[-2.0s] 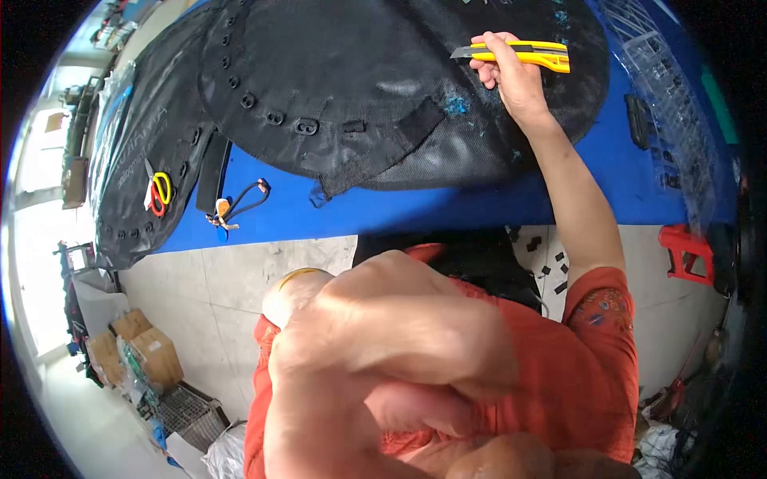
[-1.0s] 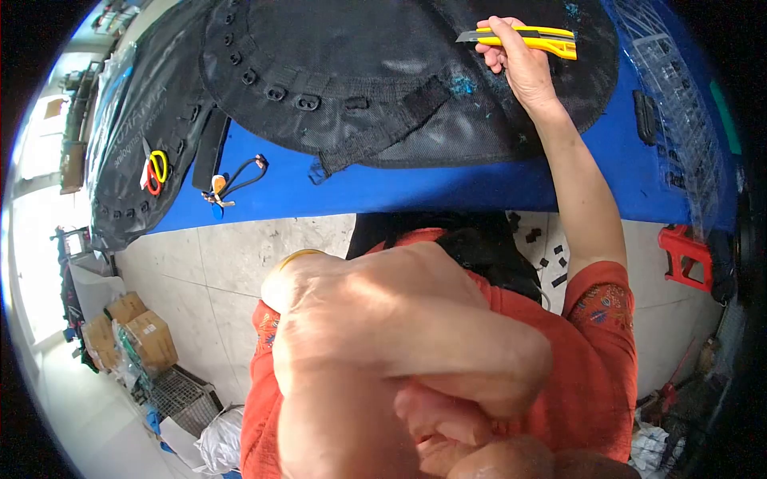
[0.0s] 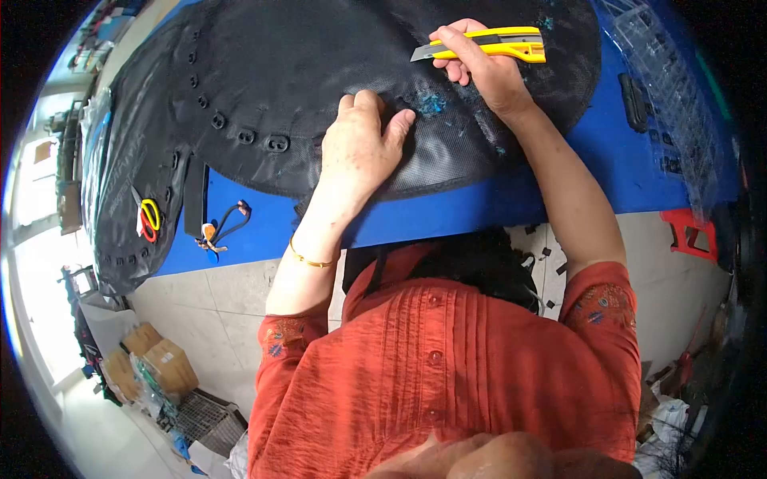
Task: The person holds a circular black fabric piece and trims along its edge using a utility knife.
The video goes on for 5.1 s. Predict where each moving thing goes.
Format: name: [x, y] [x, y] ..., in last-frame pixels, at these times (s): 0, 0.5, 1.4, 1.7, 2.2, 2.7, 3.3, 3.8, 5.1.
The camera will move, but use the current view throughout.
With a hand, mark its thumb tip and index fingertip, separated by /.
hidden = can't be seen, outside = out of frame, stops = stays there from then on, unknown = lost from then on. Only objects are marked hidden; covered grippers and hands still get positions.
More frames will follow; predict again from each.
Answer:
yellow utility knife: [485, 44] [485, 58] [468, 87] [470, 88] [482, 81] [480, 77] [482, 79] [481, 77] [465, 83]
black webbing strap: [350, 168] [344, 154] [338, 150] [339, 150] [340, 150] [339, 151] [323, 169] [324, 163] [352, 151]
left hand: [407, 115]/[378, 110] [406, 112]/[386, 120] [401, 115]/[390, 123] [401, 115]/[390, 123] [403, 115]/[385, 122] [403, 113]/[390, 121] [402, 112]/[392, 121] [405, 109]/[395, 113] [399, 112]/[389, 123]
right hand: [444, 34]/[432, 39] [441, 67]/[428, 61] [420, 90]/[426, 86] [422, 93]/[428, 87] [429, 102]/[439, 99] [425, 103]/[437, 98] [432, 97]/[434, 98] [432, 97]/[439, 99] [420, 94]/[420, 89]

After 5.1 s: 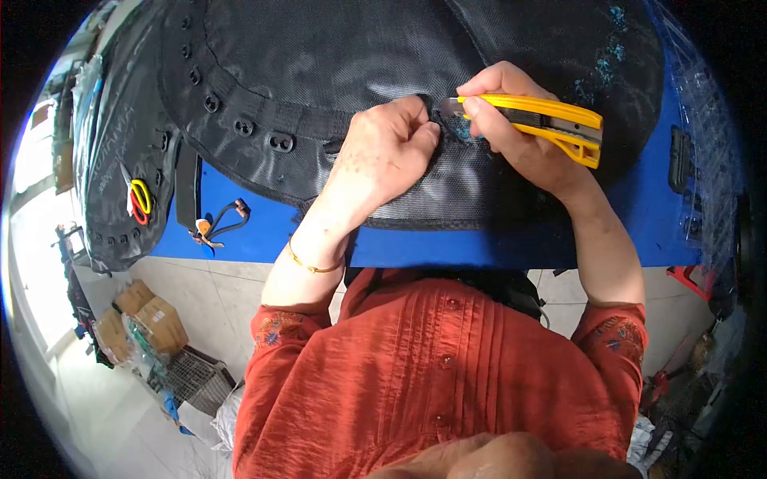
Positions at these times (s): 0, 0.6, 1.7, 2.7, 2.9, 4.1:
yellow utility knife: [530, 121] [528, 124] [529, 128] [526, 131] [529, 129] [552, 107]
black webbing strap: [374, 170] [376, 171] [398, 187] stops

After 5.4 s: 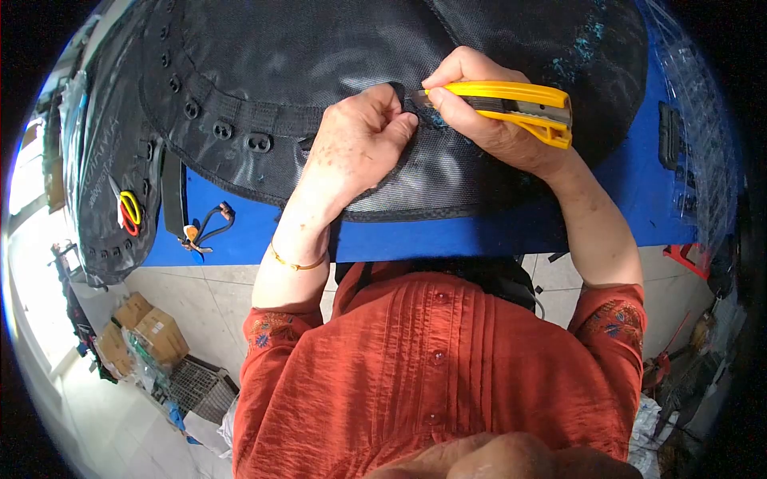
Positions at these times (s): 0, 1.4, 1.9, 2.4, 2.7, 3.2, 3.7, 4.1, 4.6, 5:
yellow utility knife: [501, 105] [529, 77] [551, 55] [549, 49] [548, 49] [551, 48] [547, 45] [538, 17] [541, 16] [536, 20]
black webbing strap: [376, 180] [375, 185] [378, 178] [377, 178] [378, 178] [373, 174] [365, 159] [352, 133] [358, 129] [335, 130]
left hand: [413, 116]/[395, 127] [417, 122]/[397, 129] [421, 120]/[397, 131] [426, 128]/[400, 144] [426, 126]/[397, 148] [425, 123]/[398, 139] [426, 126]/[402, 120] [419, 104]/[398, 80] [415, 124]/[419, 95] [405, 127]/[413, 102]
right hand: [435, 97]/[447, 88] [466, 112]/[470, 115] [496, 36]/[486, 36] [500, 27]/[491, 26] [499, 27]/[491, 26] [498, 25]/[492, 24] [496, 21]/[491, 21] outside outside outside

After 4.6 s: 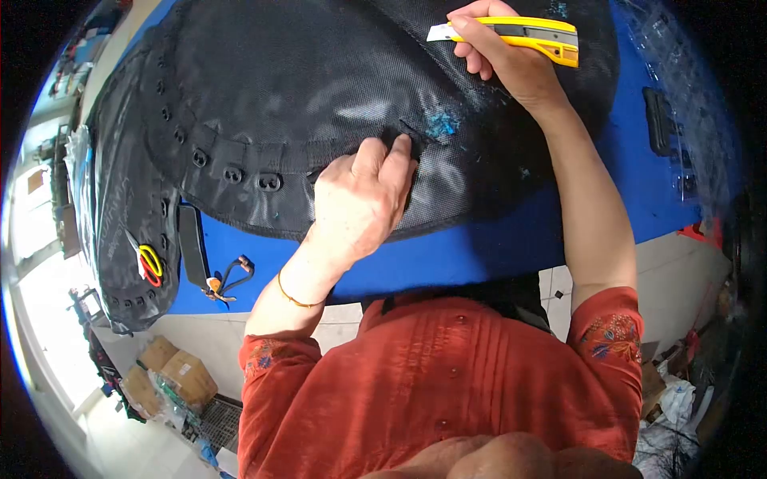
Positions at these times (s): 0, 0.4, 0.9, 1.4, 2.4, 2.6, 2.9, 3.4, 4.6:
yellow utility knife: [512, 35] [507, 40] [490, 88] [476, 103] [481, 103] [484, 101] [487, 100] [502, 87] [479, 103]
black webbing strap: [357, 180] [336, 184] [329, 190] stops
left hand: [409, 167]/[408, 140] [400, 172]/[404, 147] [393, 178]/[396, 151] [395, 171]/[395, 150] [399, 168]/[399, 145] [398, 169]/[399, 146] [399, 168]/[398, 147] [398, 168]/[399, 147] [391, 174]/[407, 136]
right hand: [460, 22]/[459, 24] [456, 26]/[456, 25] [427, 111]/[436, 107] [414, 112]/[424, 104] [421, 117]/[433, 106] [422, 118]/[435, 106] [425, 119]/[434, 108] [442, 128]/[451, 119] [414, 113]/[427, 102]

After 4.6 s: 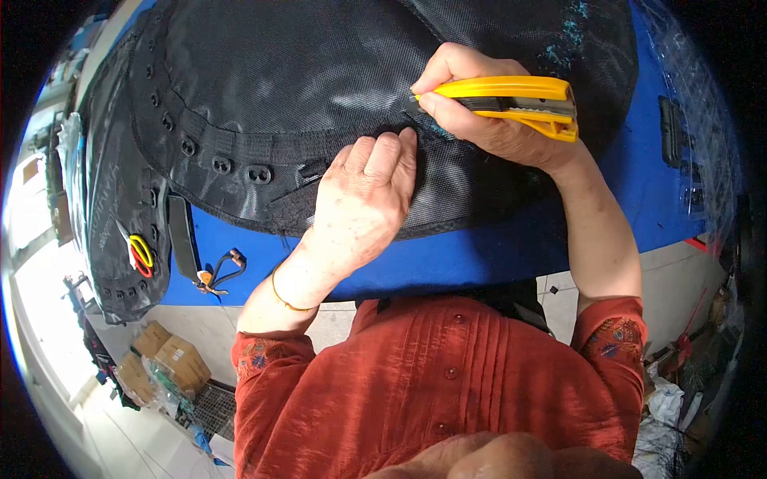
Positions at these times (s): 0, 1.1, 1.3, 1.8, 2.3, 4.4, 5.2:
yellow utility knife: [500, 101] [496, 102] [499, 103] [508, 99] [520, 97] [500, 105] [497, 107]
right hand: [427, 106]/[441, 95] [428, 115]/[441, 101] [431, 115]/[443, 101] [437, 113]/[446, 104] [446, 118]/[458, 109] [426, 109]/[439, 95] [424, 111]/[437, 96]

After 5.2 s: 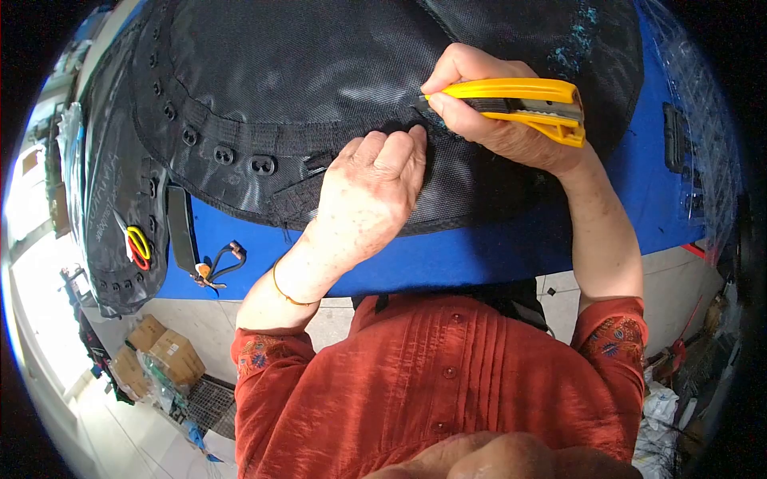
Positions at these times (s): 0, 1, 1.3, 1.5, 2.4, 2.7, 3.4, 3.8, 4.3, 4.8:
yellow utility knife: [509, 104] [529, 94] [539, 91] [539, 88] [537, 83] [537, 85] [514, 99] [510, 103] [513, 100] [523, 100]
left hand: [410, 162]/[419, 133] [410, 160]/[418, 133] [409, 160]/[419, 133] [410, 158]/[419, 133] [414, 175]/[424, 137] stops
right hand: [436, 105]/[450, 91] [454, 114]/[470, 107] [465, 115]/[479, 109] [466, 114]/[483, 109] [470, 119]/[485, 112] [465, 116]/[481, 110] [440, 100]/[452, 89] [440, 112]/[450, 95] [446, 113]/[458, 99] [453, 114]/[461, 103]

